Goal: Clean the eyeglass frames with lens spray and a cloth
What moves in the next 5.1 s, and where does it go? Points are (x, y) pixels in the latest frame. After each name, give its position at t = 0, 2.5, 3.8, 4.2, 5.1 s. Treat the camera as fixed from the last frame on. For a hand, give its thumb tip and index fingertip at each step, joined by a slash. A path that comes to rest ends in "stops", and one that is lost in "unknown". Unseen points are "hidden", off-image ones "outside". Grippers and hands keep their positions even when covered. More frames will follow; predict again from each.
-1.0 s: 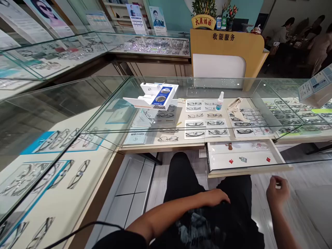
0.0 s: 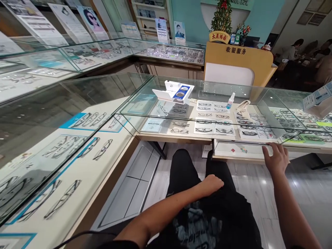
white and blue lens display stand: (175, 92) (176, 94) (126, 90) stops
white drawer with red trinkets: (244, 151) hidden hidden (242, 168) (242, 168)
black-rimmed eyeglasses: (224, 131) (224, 131) (224, 131) (224, 131) (226, 138)
left hand: (219, 188)/(220, 188) (172, 107)/(173, 101) (135, 100)/(132, 93) (161, 103)/(159, 99) (160, 103)/(158, 100)

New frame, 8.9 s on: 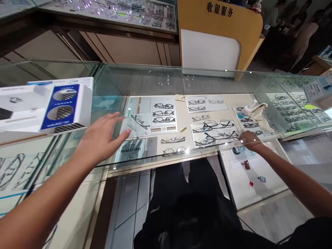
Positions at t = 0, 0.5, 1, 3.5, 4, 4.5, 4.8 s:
thin brown-gold eyeglasses: (236, 140) (232, 124) (208, 112) (203, 119) stops
thin patterned metal eyeglasses: (216, 102) (216, 102) hidden (217, 103) (221, 105) (230, 110) (212, 91)
left hand: (128, 128)/(124, 120) (131, 125)/(128, 115) (134, 124)/(132, 114) (127, 127)/(125, 122) (132, 125)/(130, 117) (132, 123)/(132, 114) (133, 122)/(132, 115)
right hand: (240, 139)/(239, 141) (242, 131)/(235, 131) (218, 111)/(214, 111) (214, 109)/(211, 107) unknown

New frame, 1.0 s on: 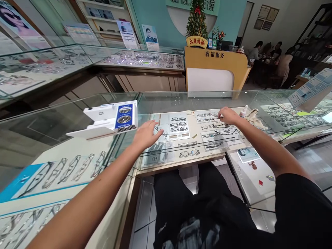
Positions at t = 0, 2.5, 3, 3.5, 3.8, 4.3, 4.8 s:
white drawer with red trinkets: (258, 174) (258, 174) (258, 174) (258, 174) (258, 174) (258, 174) (265, 171)
thin brown-gold eyeglasses: (214, 120) (210, 126) stops
thin patterned metal eyeglasses: hidden (219, 114) (223, 114) (230, 113) (215, 104) (216, 109) (216, 108)

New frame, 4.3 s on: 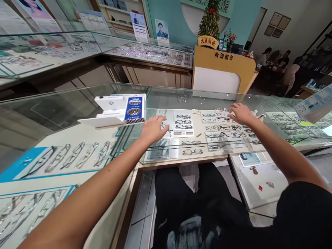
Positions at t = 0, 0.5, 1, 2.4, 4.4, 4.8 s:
white drawer with red trinkets: (260, 178) (266, 176) (264, 171) (259, 157) (260, 154) (260, 154)
empty white drawer: (184, 163) (184, 163) (184, 163) (182, 170) (195, 170) (195, 170)
left hand: (167, 125)/(166, 120) (164, 125)/(163, 125) (215, 196)/(211, 196) (181, 175)/(178, 177) (168, 154)/(156, 140) (168, 153)/(157, 140)
right hand: (227, 114)/(229, 114) (295, 175)/(297, 181) (285, 159)/(285, 165) (252, 157)/(249, 161) unknown

